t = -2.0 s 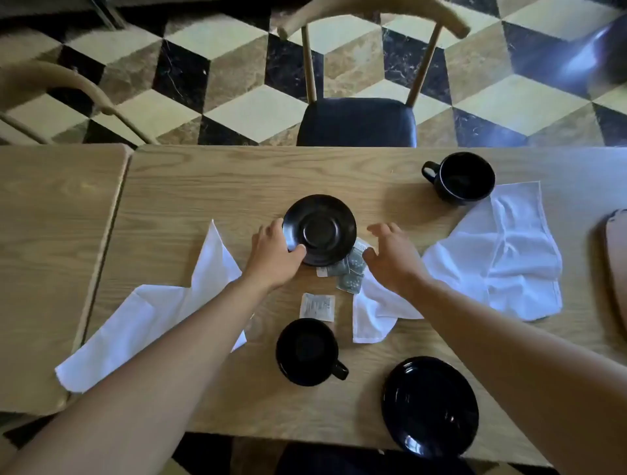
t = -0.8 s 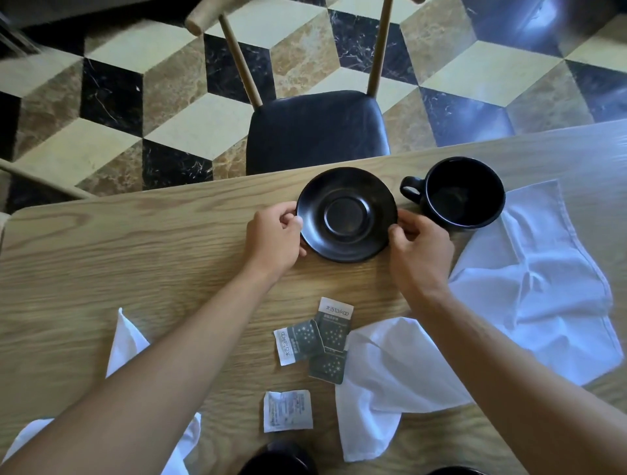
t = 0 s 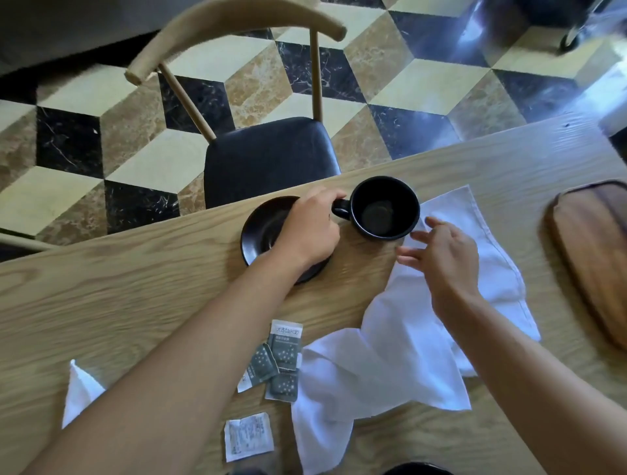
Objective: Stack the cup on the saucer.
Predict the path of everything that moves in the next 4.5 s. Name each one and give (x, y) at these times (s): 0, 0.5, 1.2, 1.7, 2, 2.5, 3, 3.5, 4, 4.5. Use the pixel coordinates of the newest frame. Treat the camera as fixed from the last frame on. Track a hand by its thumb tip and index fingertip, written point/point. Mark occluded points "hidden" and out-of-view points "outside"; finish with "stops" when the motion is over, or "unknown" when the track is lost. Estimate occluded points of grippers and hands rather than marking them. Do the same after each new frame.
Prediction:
black saucer: (418, 469) (418, 469) (418, 469) outside outside outside outside stops
left hand: (326, 218)/(345, 194) (342, 216)/(347, 194) (388, 430)/(391, 411) outside outside outside outside outside outside outside
right hand: (436, 237)/(420, 219) (425, 230)/(403, 229) (465, 421)/(450, 411) outside/(457, 474) outside outside outside outside outside outside

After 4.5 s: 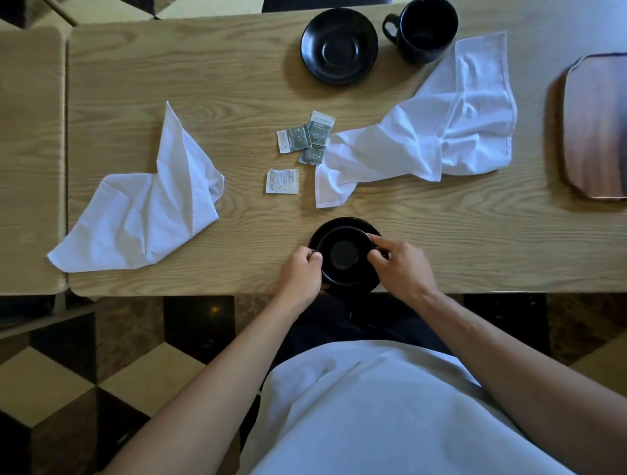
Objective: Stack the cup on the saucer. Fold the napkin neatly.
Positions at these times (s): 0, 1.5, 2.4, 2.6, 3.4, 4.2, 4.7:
black cup: (427, 28) (428, 26) (352, 17) (340, 26) (340, 30) stops
left hand: (317, 252)/(324, 261) (374, 34)/(391, 15) (312, 27)/(315, 11) (303, 37)/(305, 23) (295, 48)/(289, 27) (238, 167)/(233, 151) (134, 237)/(125, 223)
right hand: (373, 250)/(361, 232) (459, 37)/(445, 46) (383, 17)/(373, 34) (370, 26)/(359, 38) (366, 29)/(363, 54) (303, 144)/(309, 135) (199, 202)/(208, 186)

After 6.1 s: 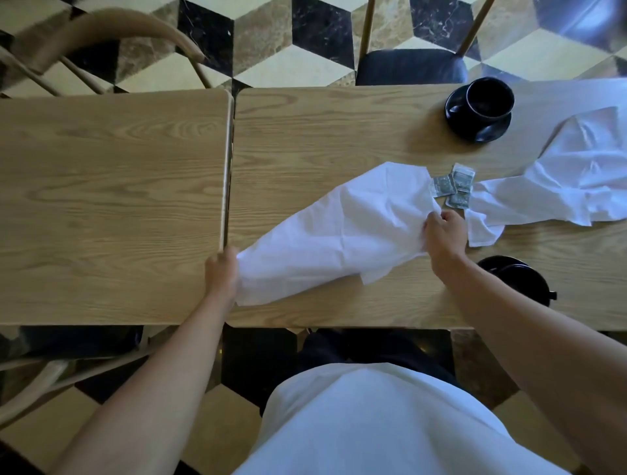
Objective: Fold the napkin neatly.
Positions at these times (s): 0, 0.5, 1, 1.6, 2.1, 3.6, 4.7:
white cloth napkin: (338, 233) (350, 249) (338, 181) (328, 197) (328, 203) (321, 224) (320, 180)
left hand: (233, 249)/(238, 264) (275, 262)/(280, 260) (244, 179)/(243, 149) (288, 271)/(276, 263) (257, 231)/(255, 239) (241, 306)/(242, 292) (228, 161)/(228, 162)
right hand: (431, 222)/(426, 227) (437, 247)/(430, 249) (430, 156)/(434, 138) (394, 239)/(393, 237) (409, 226)/(404, 213) (436, 286)/(425, 270) (406, 141)/(405, 148)

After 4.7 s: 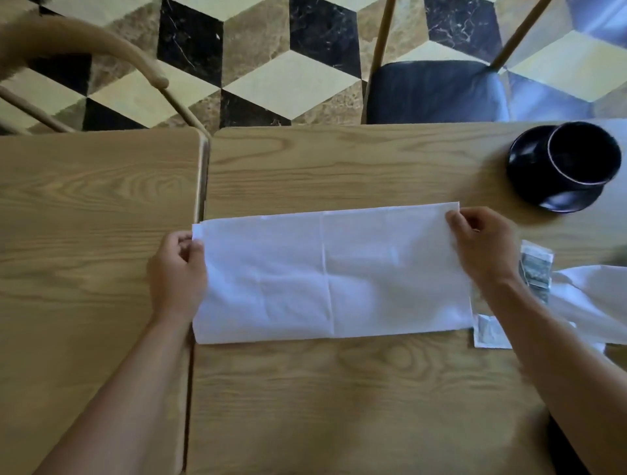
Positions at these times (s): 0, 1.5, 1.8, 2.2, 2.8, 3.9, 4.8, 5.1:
white cloth napkin: (329, 274) (323, 271) (323, 272) (327, 273) (330, 269) (290, 271) (274, 272) (274, 275)
left hand: (195, 241)/(196, 240) (261, 307)/(234, 268) (260, 307)/(230, 267) (289, 259)/(271, 223) (376, 232)/(391, 219) (309, 183)/(319, 190) (183, 227)/(196, 226) (180, 227)/(193, 229)
right hand: (453, 211)/(451, 218) (396, 289)/(409, 248) (409, 287)/(427, 246) (390, 248)/(402, 211) (464, 297)/(475, 291) (330, 308)/(344, 309) (217, 335)/(205, 320) (215, 336)/(207, 327)

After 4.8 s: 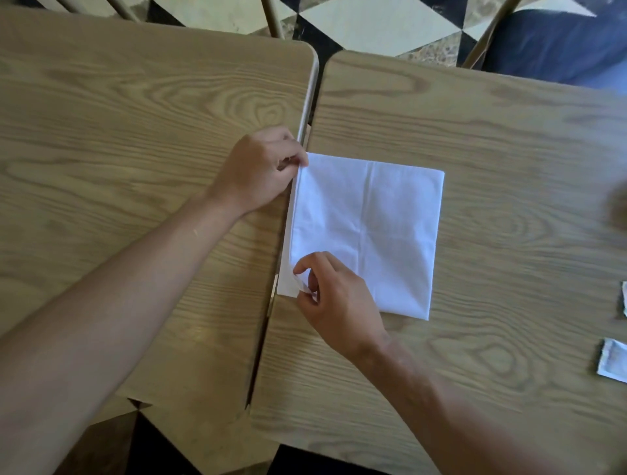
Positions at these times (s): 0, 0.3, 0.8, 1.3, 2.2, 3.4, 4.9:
white cloth napkin: (364, 235) (362, 238) (359, 236) (356, 235) (354, 231) (362, 236) (398, 300)
left hand: (285, 162)/(299, 165) (281, 162)/(294, 167) (339, 205)/(343, 177) (352, 233)/(335, 185) (359, 256)/(338, 201) (302, 296)/(281, 280) (318, 327)/(338, 324)
right hand: (306, 291)/(297, 271) (301, 290)/(294, 279) (298, 294)/(300, 292) (373, 238)/(407, 192) (390, 256)/(422, 208) (428, 312)/(434, 314) (488, 351)/(475, 342)

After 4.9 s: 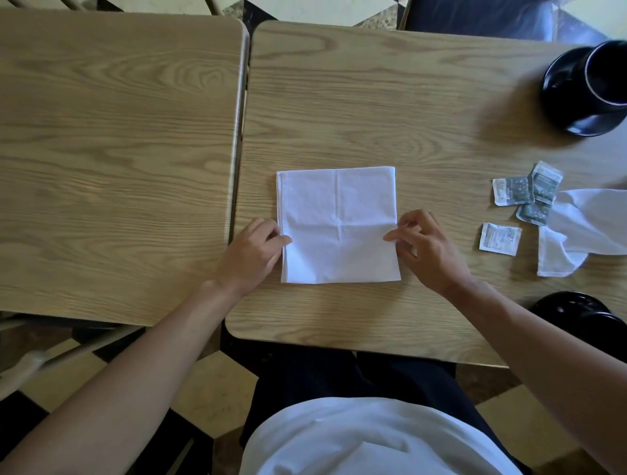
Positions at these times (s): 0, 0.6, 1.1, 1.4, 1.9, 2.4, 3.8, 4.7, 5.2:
white cloth napkin: (339, 225) (338, 217) (339, 198) (340, 198) (340, 198) (340, 197) (363, 224) (368, 220) (370, 229)
left hand: (270, 244)/(285, 239) (269, 241)/(284, 225) (281, 207)/(276, 216) (279, 185)/(276, 209) (290, 188)/(272, 179) (336, 198)/(325, 162) (340, 197)/(336, 183) (351, 211)/(352, 192) (346, 230)/(351, 226)
right hand: (401, 245)/(390, 239) (406, 237)/(394, 229) (400, 214)/(396, 220) (397, 195)/(398, 211) (394, 191)/(401, 182) (347, 198)/(361, 164) (386, 250)/(389, 255) (384, 228)/(381, 220) (386, 228)/(383, 222)

